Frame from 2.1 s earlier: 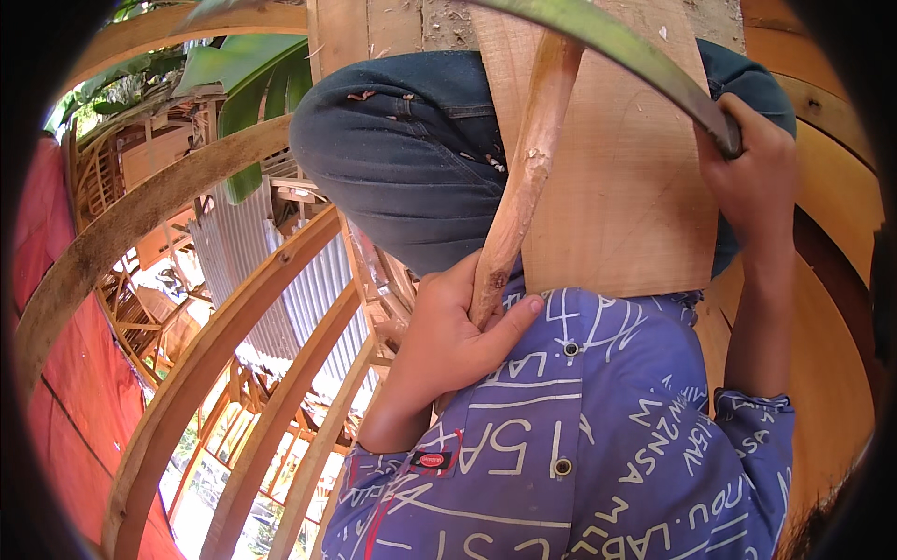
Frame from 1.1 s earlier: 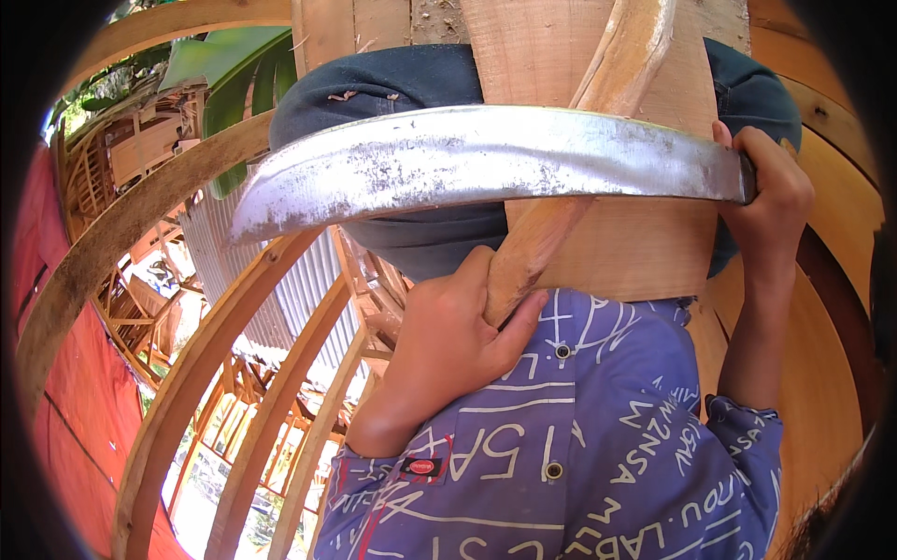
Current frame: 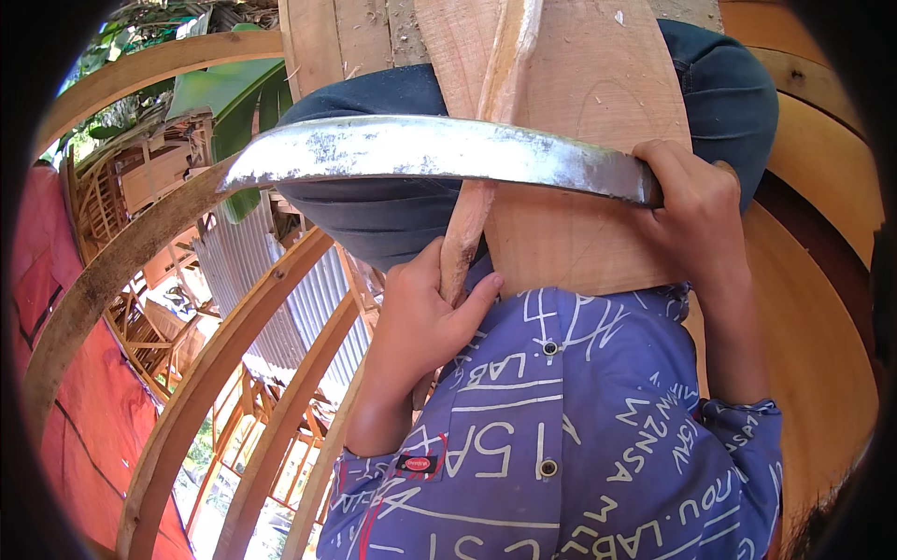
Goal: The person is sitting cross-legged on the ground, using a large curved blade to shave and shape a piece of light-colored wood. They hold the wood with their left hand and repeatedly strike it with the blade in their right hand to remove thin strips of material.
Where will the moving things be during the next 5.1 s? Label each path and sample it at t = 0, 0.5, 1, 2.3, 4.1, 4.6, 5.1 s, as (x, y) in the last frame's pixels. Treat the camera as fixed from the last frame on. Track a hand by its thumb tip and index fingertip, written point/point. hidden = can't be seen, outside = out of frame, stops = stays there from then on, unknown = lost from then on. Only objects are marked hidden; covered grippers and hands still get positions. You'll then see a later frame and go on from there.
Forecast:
large curved machete: (462, 148) (655, 16) (459, 77) (448, 45) (444, 30) (529, 13) (414, 139)
light-colored wooden stick: (493, 112) (420, 155) (488, 151) (475, 152) (462, 150) (470, 147) (450, 185)
left hand: (494, 282)/(468, 262) (452, 294)/(429, 289) (493, 284)/(467, 262) (500, 322)/(455, 307) (494, 327)/(452, 301) (496, 332)/(450, 309) (472, 348)/(437, 310)
right hand: (637, 180)/(648, 157) (692, 81)/(723, 98) (683, 128)/(686, 113) (672, 119)/(672, 104) (658, 83)/(647, 50) (667, 78)/(660, 48) (634, 126)/(623, 97)

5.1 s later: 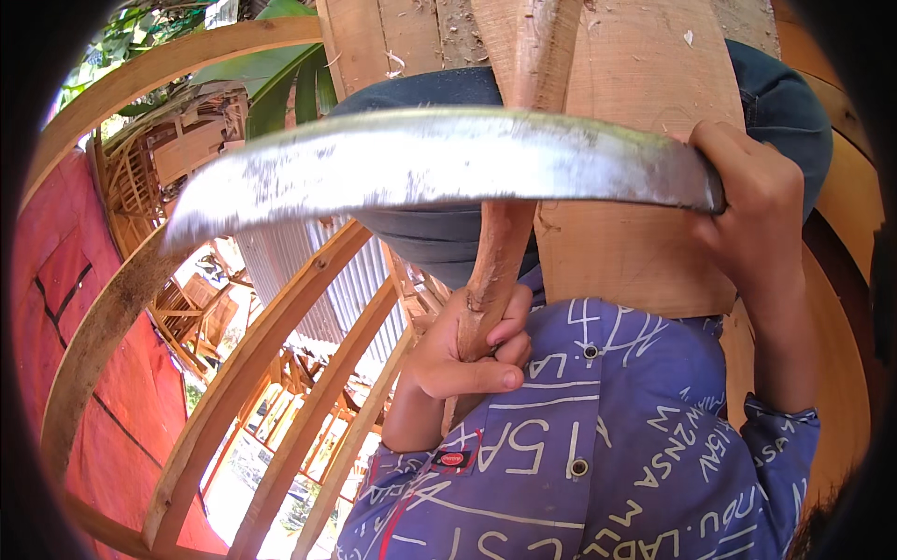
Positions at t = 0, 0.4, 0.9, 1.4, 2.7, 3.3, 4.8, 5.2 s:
large curved machete: (469, 157) (470, 149) (498, 142) (511, 32) outside outside outside outside
light-colored wooden stick: (507, 213) (496, 209) (507, 210) (506, 149) (550, 92) (537, 85) (549, 99) (545, 101)
left hand: (518, 385)/(486, 341) (519, 384)/(485, 339) (525, 391)/(486, 352) (524, 348)/(484, 335) (484, 274)/(472, 274) (483, 263)/(469, 265) (484, 272)/(475, 260) (483, 272)/(474, 261)
right hand: (701, 166)/(696, 136) (707, 155)/(705, 121) (736, 127)/(728, 90) (724, 87)/(728, 62) (669, 3)/(680, 3) (674, 5)/outside (672, 165)/(672, 195) (646, 228)/(679, 254)

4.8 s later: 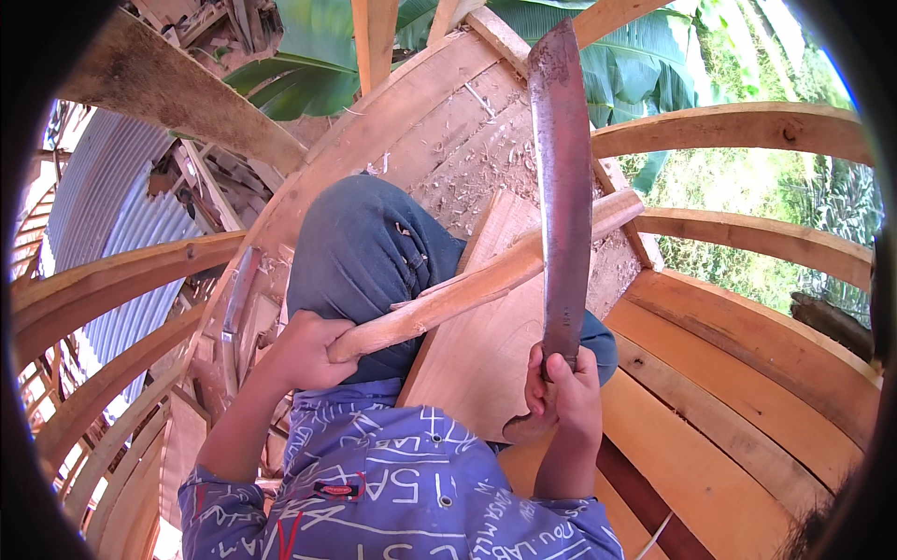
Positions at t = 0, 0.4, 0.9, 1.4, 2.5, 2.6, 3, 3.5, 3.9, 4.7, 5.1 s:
large curved machete: (565, 203) (525, 220) (533, 215) (550, 222) (545, 243) (557, 238) (581, 235) (575, 235) (591, 233) (602, 243) (586, 240)
right hand: (550, 352)/(532, 365) (519, 374)/(520, 393) (520, 375)/(524, 391) (531, 375)/(537, 394) (524, 392)/(528, 406) (535, 388)/(536, 403) (539, 383)/(541, 402) (539, 383)/(541, 400) (546, 387)/(546, 401) (563, 384)/(563, 402) (549, 390)/(551, 404)

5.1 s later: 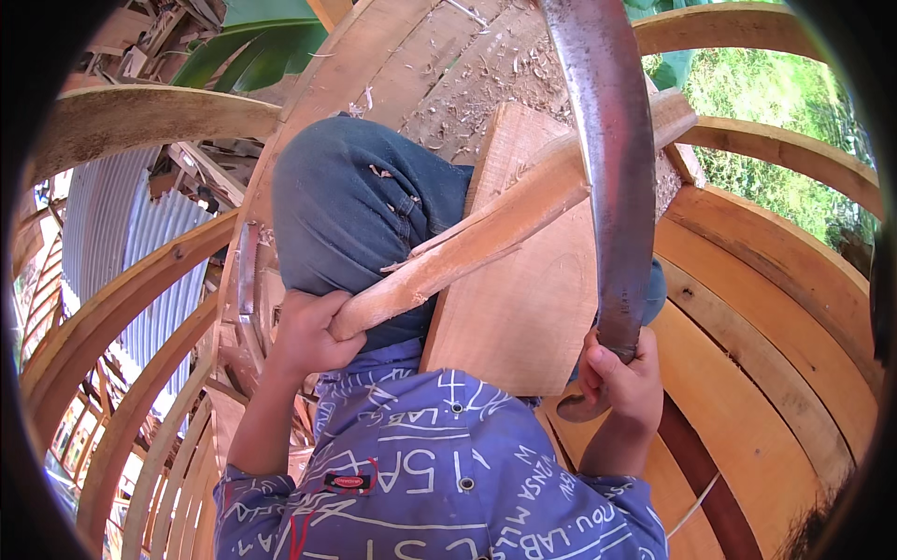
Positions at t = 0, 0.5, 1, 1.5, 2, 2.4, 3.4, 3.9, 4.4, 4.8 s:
large curved machete: (621, 154) (606, 153) (595, 159) (598, 137) (589, 143) (662, 137) (696, 140) (518, 165) (596, 151) (716, 148)
light-colored wooden stick: (507, 214) (497, 216) (490, 203) (485, 181) (487, 182) (506, 196) (501, 193) (470, 210) (496, 193) (511, 200)
right hand: (589, 347)/(592, 361) (583, 340)/(587, 356) (584, 335)/(589, 350) (604, 319)/(599, 340) (602, 332)/(582, 354) (617, 312)/(608, 336) (639, 299)/(624, 329) (556, 347)/(553, 364) (590, 308)/(590, 332) (645, 291)/(634, 317)

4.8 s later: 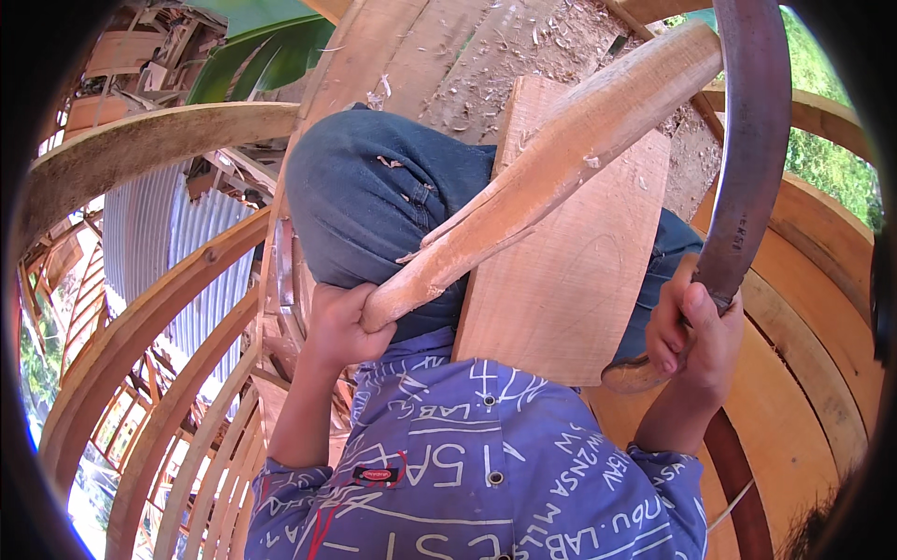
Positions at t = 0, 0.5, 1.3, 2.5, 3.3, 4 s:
large curved machete: (755, 112) (547, 133) (602, 116) (612, 131) (638, 117) (571, 133)
light-colored wooden stick: (540, 179) (502, 183) (517, 163) (512, 164) (501, 149) (485, 166)
left hand: (389, 319)/(380, 305) (384, 319)/(376, 306) (380, 318)/(372, 305) (378, 318)/(374, 306) (369, 313)/(366, 308) (366, 313)/(362, 308)
right hand: (681, 284)/(670, 312) (574, 335)/(582, 350) (596, 316)/(602, 338) (601, 330)/(607, 349) (598, 311)/(605, 331) (581, 320)/(589, 336)

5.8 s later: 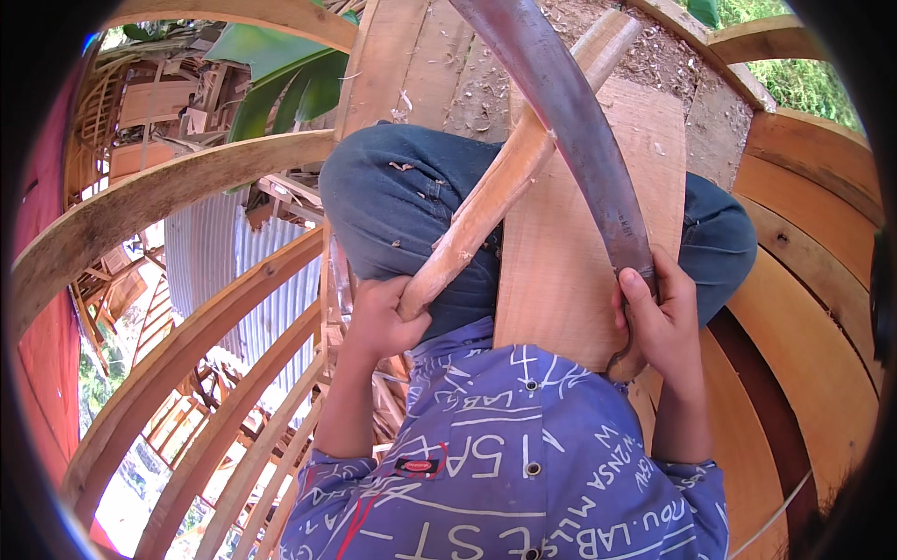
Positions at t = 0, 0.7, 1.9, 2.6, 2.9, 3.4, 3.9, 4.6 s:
large curved machete: (572, 112) (599, 89) (604, 118) (646, 99) (591, 114) (658, 112) (550, 129) (531, 135)
light-colored wooden stick: (516, 162) (529, 163) (536, 179) (538, 169) (531, 174) (527, 172) (499, 173) (484, 178)
right hand: (618, 268)/(615, 261) (642, 234)/(639, 239) (654, 263)/(652, 274) (661, 240)/(661, 249) (637, 262)/(641, 264) (661, 251)/(658, 258) (620, 269)/(632, 269) (610, 277)/(607, 278)

